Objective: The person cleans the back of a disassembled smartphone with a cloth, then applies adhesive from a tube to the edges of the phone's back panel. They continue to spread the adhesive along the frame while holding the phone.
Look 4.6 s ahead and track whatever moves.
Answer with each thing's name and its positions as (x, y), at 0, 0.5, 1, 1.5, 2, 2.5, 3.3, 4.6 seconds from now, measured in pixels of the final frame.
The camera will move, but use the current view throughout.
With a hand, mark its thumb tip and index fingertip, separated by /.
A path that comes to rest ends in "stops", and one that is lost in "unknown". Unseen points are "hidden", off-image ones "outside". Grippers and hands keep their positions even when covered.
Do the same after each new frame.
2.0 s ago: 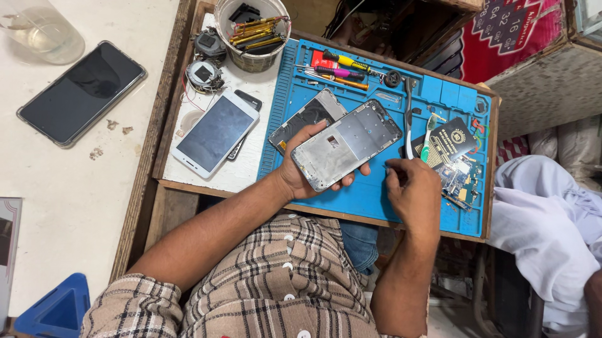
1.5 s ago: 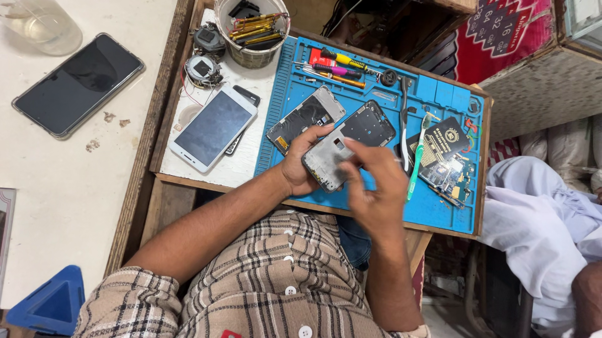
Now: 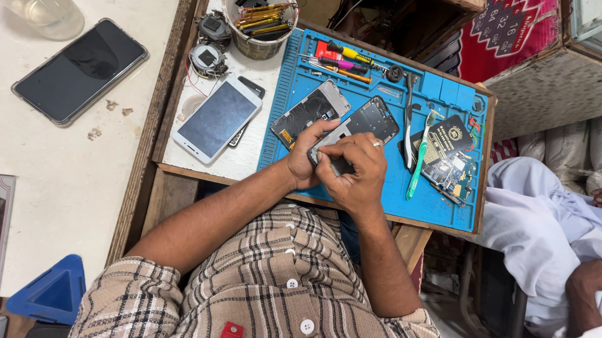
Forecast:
black and silver phone frame: (354, 138) (355, 143) (356, 137) (356, 142) (354, 154) (358, 162) (358, 162) (356, 142)
left hand: (333, 120)/(357, 137) (335, 124)/(360, 144) (332, 122)/(356, 149) (334, 125)/(359, 147) (338, 131)/(366, 155) (345, 136)/(377, 163) (345, 136)/(379, 162) (332, 125)/(355, 140)
right hand: (322, 156)/(326, 151) (343, 142)/(348, 140) (324, 156)/(330, 155) (339, 149)/(346, 149) (365, 141)/(371, 143) (400, 131)/(406, 132) (401, 132)/(407, 130) (328, 167)/(333, 161)

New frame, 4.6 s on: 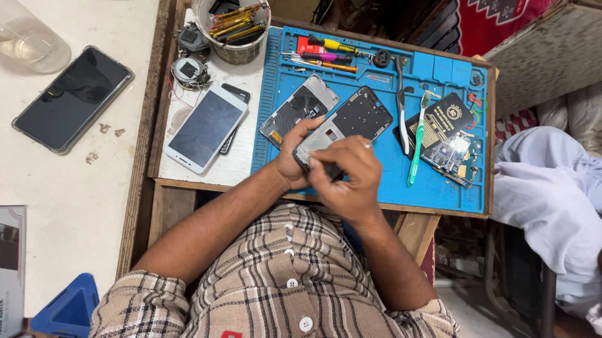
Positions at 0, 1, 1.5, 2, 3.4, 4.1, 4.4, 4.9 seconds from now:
black and silver phone frame: (343, 132) (335, 124) (337, 130) (329, 145) (323, 140) (326, 145) (323, 144) (316, 143)
green and white toothbrush: (418, 141) (418, 141) (418, 141) (418, 141) (418, 141) (418, 141) (416, 136) (403, 141)
left hand: (318, 118)/(343, 130) (335, 146)/(342, 100) (336, 161)/(339, 104) (338, 157)/(348, 121) (287, 111)/(338, 110) (290, 113)/(344, 115) (278, 102)/(337, 106) (268, 96)/(339, 106)
right hand: (314, 161)/(318, 154) (369, 173)/(369, 160) (375, 188)/(374, 180) (375, 175)/(375, 168) (370, 170)/(371, 165) (370, 173)/(378, 167) (403, 158)/(417, 150) (413, 159)/(416, 134)

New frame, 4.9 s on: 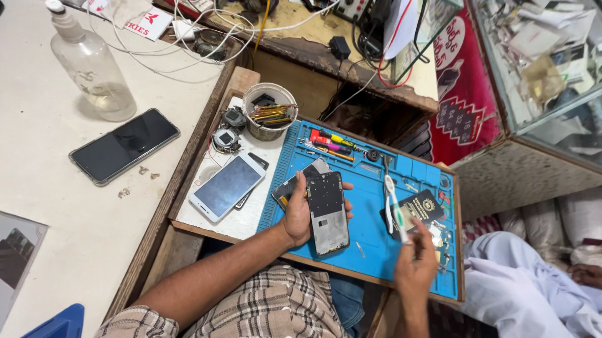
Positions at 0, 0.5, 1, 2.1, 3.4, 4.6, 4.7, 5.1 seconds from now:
black and silver phone frame: (327, 212) (326, 196) (325, 191) (298, 173) (306, 165) (299, 169) (301, 171) (325, 189)
green and white toothbrush: (400, 221) (327, 202) (361, 214) (326, 236) (357, 226) (403, 222) (398, 223) (378, 225)
left hand: (295, 169)/(349, 185) (287, 163)/(345, 154) (290, 152)/(344, 147) (245, 138)/(305, 125) (307, 153)/(316, 114) (292, 151)/(310, 116) (293, 152)/(312, 117) (336, 172)/(338, 143)
right hand: (408, 238)/(410, 217) (334, 220)/(334, 200) (371, 232)/(369, 213) (342, 252)/(338, 234) (364, 246)/(363, 225) (409, 239)/(416, 223) (407, 241)/(415, 225) (369, 237)/(386, 215)

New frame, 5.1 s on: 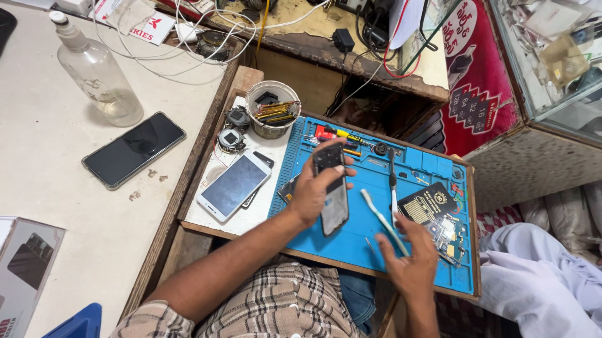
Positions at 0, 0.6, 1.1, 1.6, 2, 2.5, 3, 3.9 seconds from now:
black and silver phone frame: (331, 188) (375, 205) (349, 209) (347, 215) (348, 217) (337, 208) (336, 206) (340, 210)
green and white toothbrush: (386, 223) (385, 232) (385, 240) stops
left hand: (341, 170)/(343, 141) (335, 169)/(355, 161) (310, 178)/(374, 183) (317, 191)/(365, 194) (321, 196)/(365, 198) (302, 183)/(351, 187) (304, 184)/(350, 186) (313, 195)/(356, 188)
right hand: (376, 236)/(393, 213) (404, 240)/(358, 210) (384, 231)/(346, 223) (362, 214)/(370, 207) (364, 217)/(369, 215) (361, 221)/(364, 219) (347, 236)/(361, 217) (359, 231)/(360, 227)

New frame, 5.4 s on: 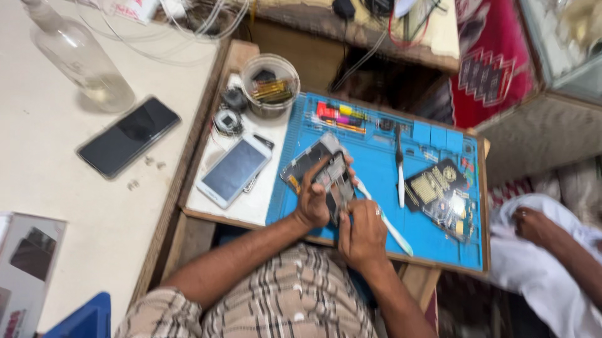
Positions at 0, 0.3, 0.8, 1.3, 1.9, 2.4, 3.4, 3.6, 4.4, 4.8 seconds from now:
left hand: (315, 192)/(348, 161) (299, 187)/(339, 161) (296, 182)/(341, 161) (293, 164)/(346, 163) (292, 160)/(346, 164) (303, 171)/(349, 166) (305, 169)/(348, 164) (306, 169)/(349, 163) (313, 173)/(353, 169) (317, 175)/(354, 166)
right hand: (344, 211)/(347, 208) (339, 214)/(346, 213) (335, 216)/(340, 213) (338, 221)/(335, 212) (343, 219)/(358, 207) (351, 210)/(359, 199) (345, 207)/(357, 194) (349, 206)/(357, 192) (352, 212)/(353, 211) (357, 207)/(358, 208)

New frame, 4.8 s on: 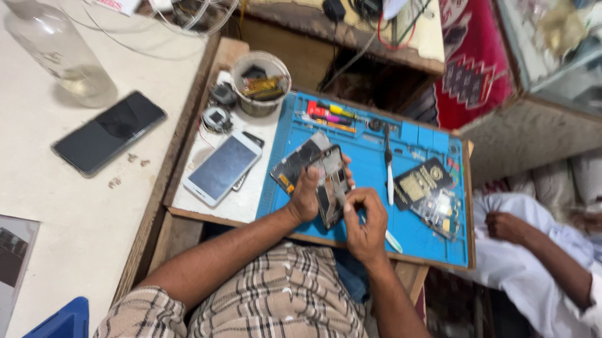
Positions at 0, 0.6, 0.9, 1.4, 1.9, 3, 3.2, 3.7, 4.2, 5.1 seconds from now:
black and silver phone frame: (331, 186) (325, 179) (325, 180) (328, 181) (329, 184) (341, 196) (341, 196) (339, 196) (335, 190) (335, 196)
left hand: (309, 168)/(345, 160) (298, 157)/(338, 156) (301, 158)/(339, 158) (304, 155)/(340, 157) (309, 163)/(342, 160) (325, 169)/(356, 172) (326, 169)/(357, 174) (326, 172)/(357, 175) (322, 169)/(352, 170) (314, 162)/(354, 174)
right hand: (348, 202)/(349, 203) (333, 205)/(353, 186) (346, 196)/(353, 187) (343, 199)/(349, 186) (342, 200)/(350, 187) (345, 196)/(356, 186) (346, 194)/(358, 184) (348, 191)/(355, 183) (345, 197)/(349, 196) (348, 195)/(352, 179)

